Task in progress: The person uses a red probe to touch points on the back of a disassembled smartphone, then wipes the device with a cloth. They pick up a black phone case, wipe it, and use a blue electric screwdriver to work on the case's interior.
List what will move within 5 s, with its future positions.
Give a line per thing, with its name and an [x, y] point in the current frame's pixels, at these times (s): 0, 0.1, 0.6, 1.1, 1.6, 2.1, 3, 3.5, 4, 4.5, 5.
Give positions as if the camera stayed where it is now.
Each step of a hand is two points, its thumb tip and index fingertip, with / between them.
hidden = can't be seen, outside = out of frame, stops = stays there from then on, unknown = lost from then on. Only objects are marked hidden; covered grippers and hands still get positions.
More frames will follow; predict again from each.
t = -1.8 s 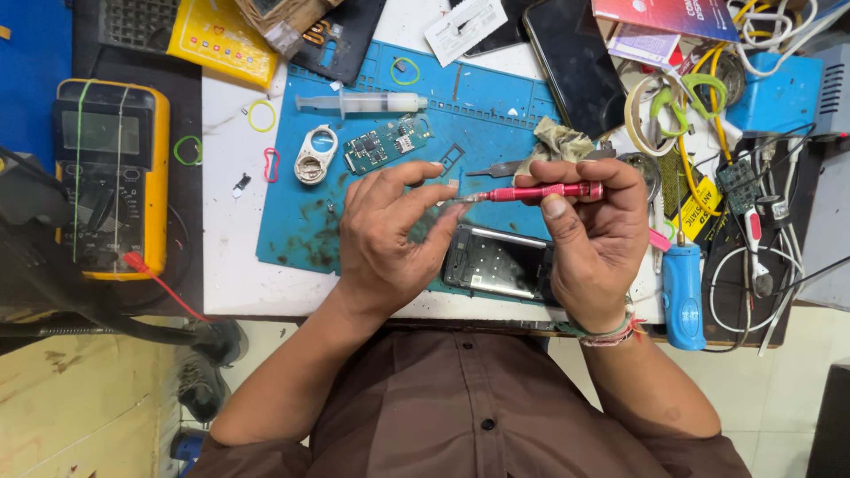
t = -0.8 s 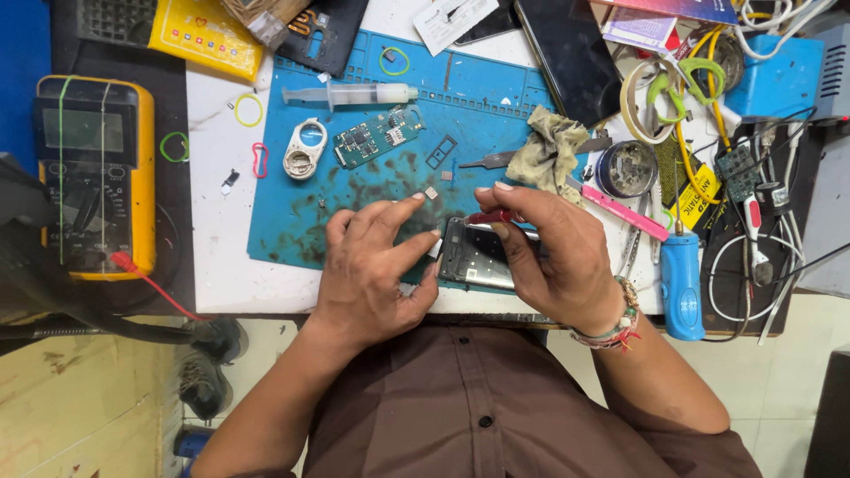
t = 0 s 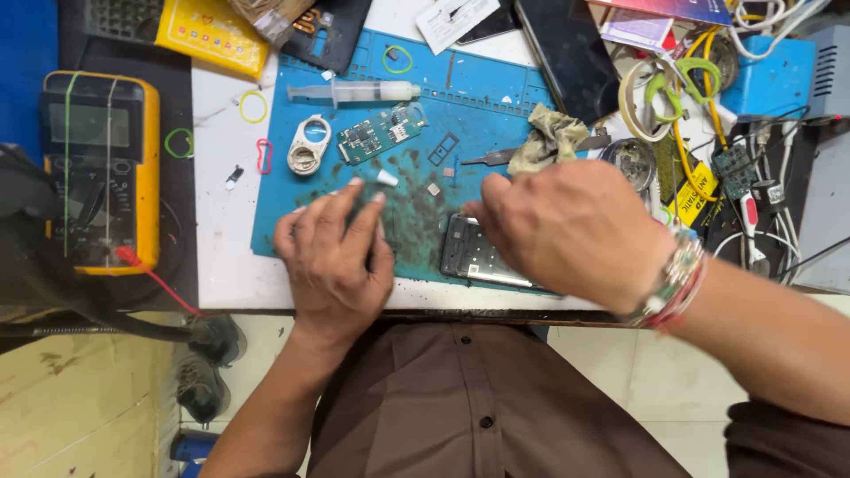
red precision screwdriver: [475, 215] [472, 215] hidden hidden hidden hidden [403, 83] [416, 71] [488, 171] [531, 190] [540, 215]
opened black smartphone: [499, 255] [499, 255] [499, 255] [499, 255] [480, 245] [461, 233] [483, 231] [486, 220] stops
small white plastic cap: [386, 177] [414, 159] stops
left hand: [378, 233]/[376, 199] [406, 252]/[405, 221] [467, 271]/[459, 247] [468, 270]/[462, 245] [518, 318]/[522, 291] [524, 289]/[545, 253] [478, 267]/[472, 231] [405, 209]/[395, 192] [419, 207]/[408, 185] [451, 213]/[448, 197] [478, 229]/[477, 212]
right hand: [480, 214]/[524, 218] [491, 220]/[515, 210] [474, 237]/[490, 219] [493, 221]/[538, 229] [495, 230]/[496, 215] [470, 204]/[516, 213] [389, 100]/[390, 67] [403, 88]/[405, 53] [498, 182]/[514, 151] [539, 202]/[561, 169] [533, 227]/[566, 180]

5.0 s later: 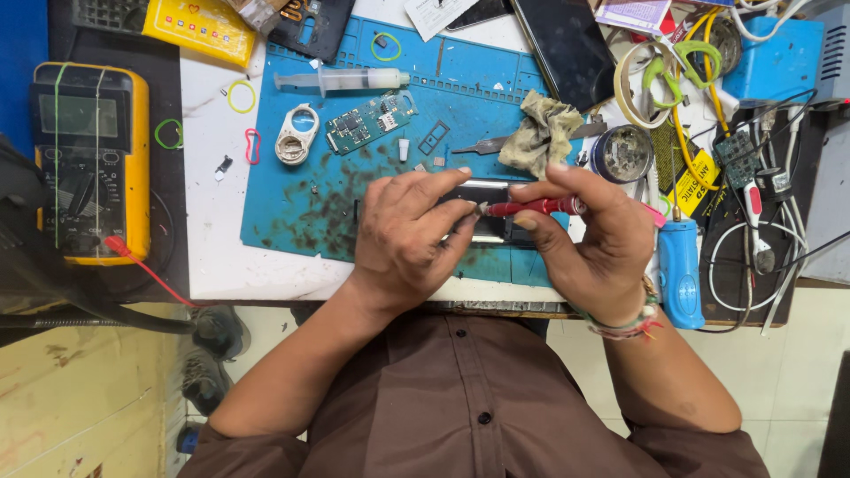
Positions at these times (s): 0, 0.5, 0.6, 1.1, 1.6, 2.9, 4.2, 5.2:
red precision screwdriver: [531, 207] [606, 178] [605, 178] [601, 180] [591, 185] [593, 200] [595, 202] [586, 201]
left hand: [470, 221]/[468, 204] [494, 258]/[482, 223] stops
right hand: [525, 219]/[556, 170] [604, 184]/[640, 151] [603, 184]/[637, 149] [598, 184]/[630, 147] [587, 186]/[605, 161] [596, 204]/[621, 178] [595, 206]/[619, 182] [587, 206]/[602, 183]

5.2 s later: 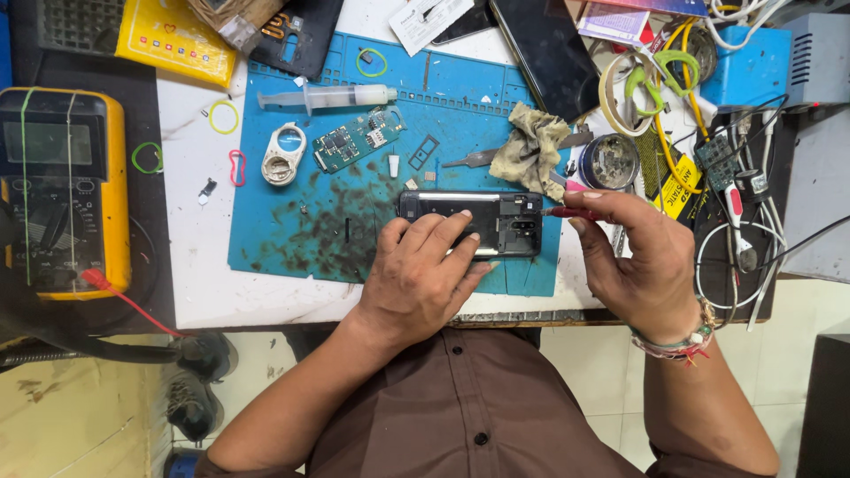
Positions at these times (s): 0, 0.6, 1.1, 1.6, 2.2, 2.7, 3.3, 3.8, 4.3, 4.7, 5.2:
red precision screwdriver: [572, 212] [572, 216] [574, 216] [592, 253] [601, 257] [592, 258] [592, 215] [580, 215] [567, 211] [561, 208] [572, 205]
left hand: [484, 269]/[471, 237] [484, 269]/[472, 238] [519, 274]/[515, 232] [524, 256]/[521, 236] [525, 256]/[528, 239] [522, 255]/[527, 238] [523, 264]/[512, 233] [522, 263]/[513, 232] stops
right hand: [573, 217]/[587, 194] [572, 222]/[593, 197] [573, 223]/[598, 197] [597, 262]/[640, 243] [606, 266]/[654, 252] [595, 271]/[647, 242] [594, 225]/[627, 194] [577, 216]/[602, 199] [576, 225]/[599, 206] [580, 220]/[615, 220] [577, 217]/[605, 210]

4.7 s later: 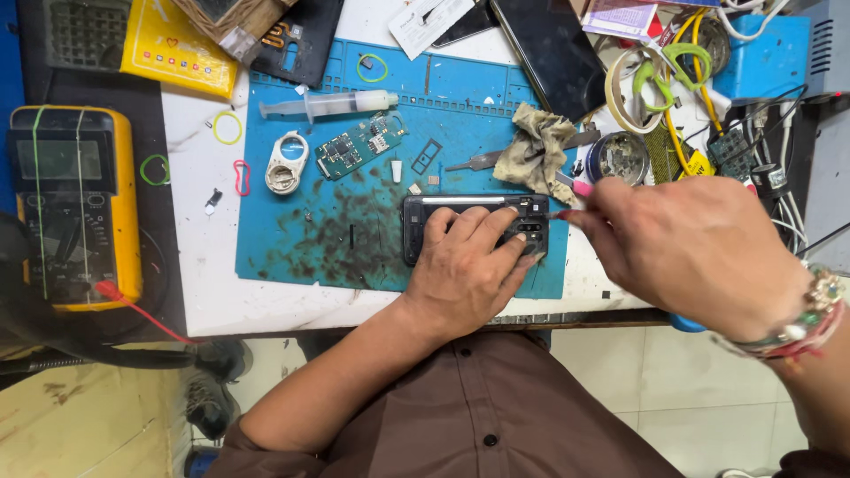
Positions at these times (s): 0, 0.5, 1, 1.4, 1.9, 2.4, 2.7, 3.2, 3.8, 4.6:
red precision screwdriver: [563, 215] [573, 213] [592, 225] [504, 252] [453, 100] [480, 145] [466, 203] [412, 235] [447, 252] [489, 251]
clear plastic syringe: [328, 105] [328, 105] [328, 105] [328, 105] [311, 91] [290, 97] stops
left hand: [529, 263]/[520, 237] [528, 264]/[521, 237] [528, 263]/[520, 214] [449, 278]/[453, 251] [383, 169]/[344, 109] [405, 198]/[378, 151] [385, 232]/[379, 215] [336, 267]/[336, 228] [394, 276]/[380, 250] [423, 260]/[420, 242]
right hand: [583, 227]/[618, 226] [578, 225]/[607, 217] [582, 236]/[595, 221] [507, 258]/[512, 243] [444, 92]/[461, 73] [479, 142]/[500, 120] [466, 203]/[485, 177] [410, 241]/[414, 216] [453, 261]/[463, 231] [493, 262]/[512, 238]

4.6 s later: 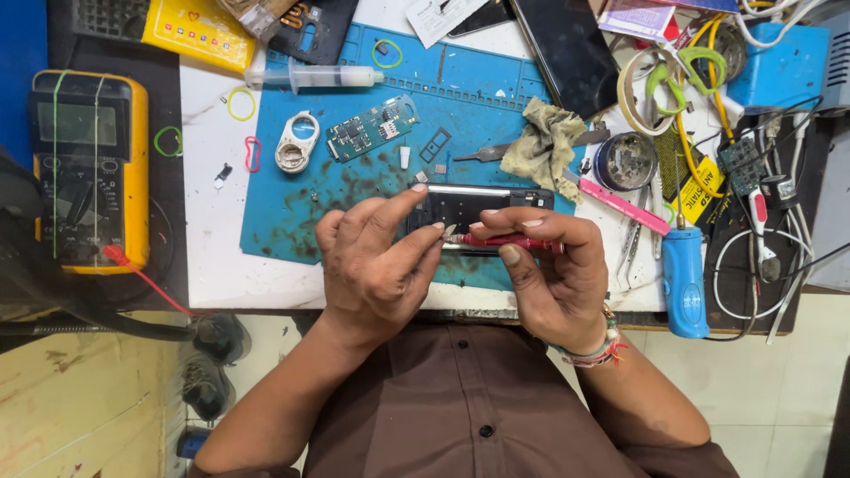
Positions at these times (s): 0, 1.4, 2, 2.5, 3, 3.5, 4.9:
red precision screwdriver: [505, 240] [604, 195] [583, 199] [582, 198] [431, 173] [498, 201] [513, 242]
left hand: [437, 246]/[437, 228] [478, 274]/[463, 244] [479, 271]/[467, 243] [481, 273]/[468, 244] [481, 281]/[474, 260] [438, 255]/[409, 224] [448, 259]/[448, 237]
right hand: [508, 252]/[529, 228] [606, 195]/[634, 160] [593, 208]/[636, 213] [586, 201]/[625, 205] [433, 182]/[426, 147] [507, 211]/[518, 175] [518, 253]/[539, 216]

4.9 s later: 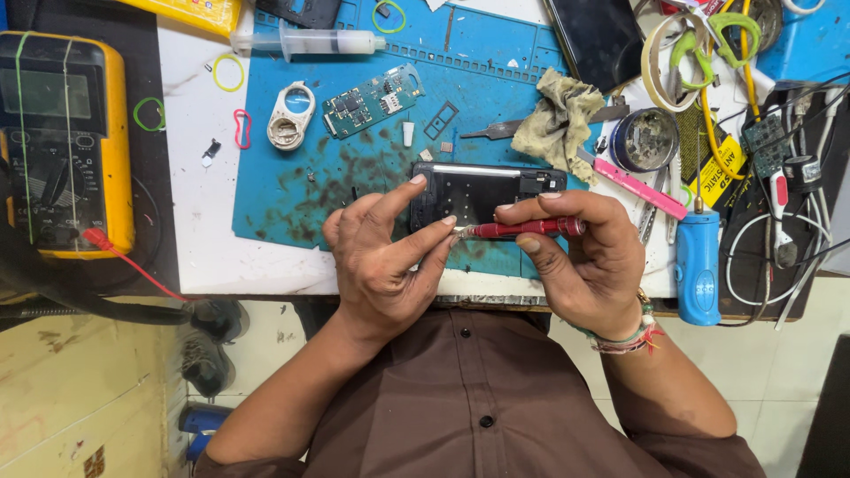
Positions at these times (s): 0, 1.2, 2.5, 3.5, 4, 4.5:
red precision screwdriver: [521, 228] [422, 211] hidden [479, 208] [477, 218] [584, 222]
left hand: [450, 245]/[449, 221] [442, 247]/[377, 181] [285, 202]/[279, 160] [409, 229]/[401, 208] [420, 227]/[414, 208] [464, 253]/[440, 206]
right hand: [526, 240]/[550, 200] [426, 232]/[437, 208] [407, 213]/[435, 200] [493, 223]/[505, 186] [474, 228]/[496, 183] [587, 234]/[625, 208]

